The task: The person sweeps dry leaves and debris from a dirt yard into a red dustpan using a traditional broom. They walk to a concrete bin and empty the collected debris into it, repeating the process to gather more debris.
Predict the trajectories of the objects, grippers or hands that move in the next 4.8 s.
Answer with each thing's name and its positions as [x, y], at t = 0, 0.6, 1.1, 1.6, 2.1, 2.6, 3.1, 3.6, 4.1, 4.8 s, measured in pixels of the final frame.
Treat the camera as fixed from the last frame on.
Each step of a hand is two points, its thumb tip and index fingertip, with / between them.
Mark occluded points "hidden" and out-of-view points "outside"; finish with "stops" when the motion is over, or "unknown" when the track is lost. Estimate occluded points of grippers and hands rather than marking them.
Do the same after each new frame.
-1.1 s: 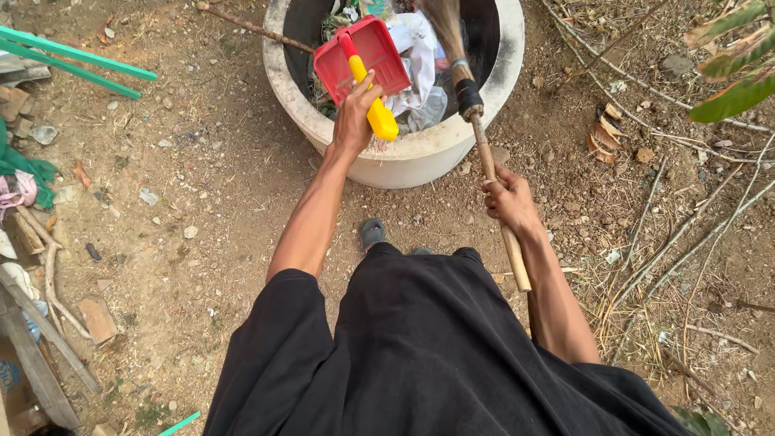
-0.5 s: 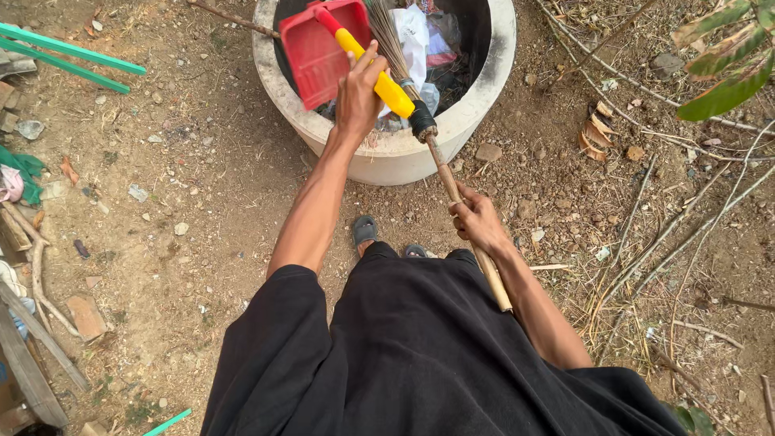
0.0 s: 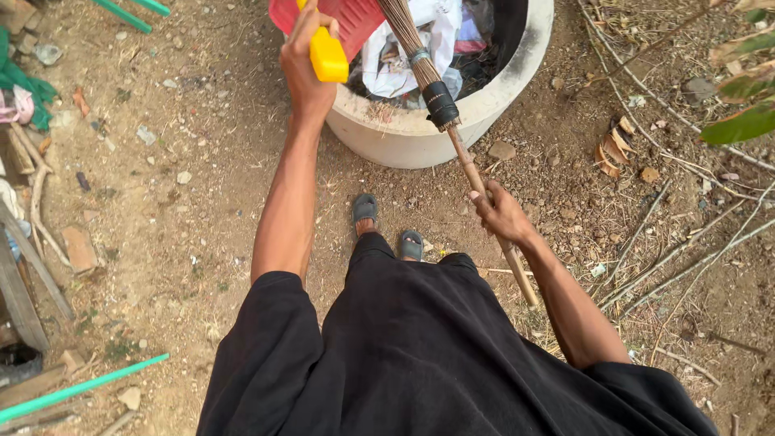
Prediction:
red dustpan with yellow handle: [329, 22] [282, 128] [297, 125] [281, 139] [263, 229] [267, 354] [199, 385] [59, 306] [12, 212] outside
straw broom with wooden handle: [448, 121] [480, 195] [510, 200] [459, 187] [372, 190] [293, 266] [210, 277] [168, 182] [103, 116] outside
left hand: [334, 28]/[330, 29] [255, 91]/[240, 86] [269, 99]/[265, 99] [240, 112]/[231, 113] [225, 205]/[213, 217] [232, 346]/[220, 348] [160, 363]/[147, 377] outside outside outside
right hand: [474, 194]/[475, 192] [528, 228]/[541, 243] [558, 248]/[558, 261] [501, 229]/[504, 242] [432, 225]/[435, 237] [341, 273]/[351, 275] [252, 280]/[256, 280] [196, 188]/[206, 189] [114, 96]/[126, 110] outside

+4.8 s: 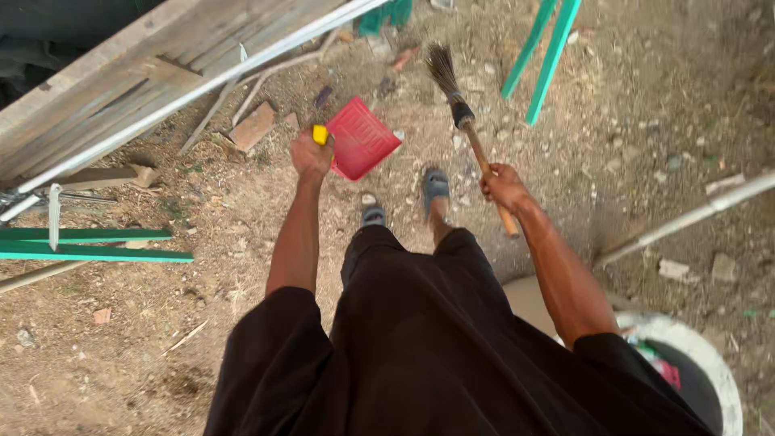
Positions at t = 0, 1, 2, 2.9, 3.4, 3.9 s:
red dustpan with yellow handle: [357, 139] [376, 105] [349, 133] [339, 167] [342, 169] [324, 196]
straw broom with wooden handle: [469, 128] [478, 108] [439, 126] [419, 120] [399, 159] [385, 160]
small orange-brown scrap: [402, 58] [390, 87] hidden [352, 166] [345, 181] [337, 196]
small dark purple scrap: [322, 97] [322, 97] [322, 97] [311, 138] [329, 173] [319, 211]
left hand: [332, 139]/[321, 133] [365, 132]/[353, 129] [340, 168]/[329, 169] [333, 204]/[326, 209] [337, 211]/[329, 217] [328, 246]/[318, 248]
right hand: [484, 172]/[481, 172] [543, 141]/[524, 124] [505, 138]/[485, 125] [488, 127]/[464, 115] [448, 163]/[425, 156] [449, 162]/[430, 151]

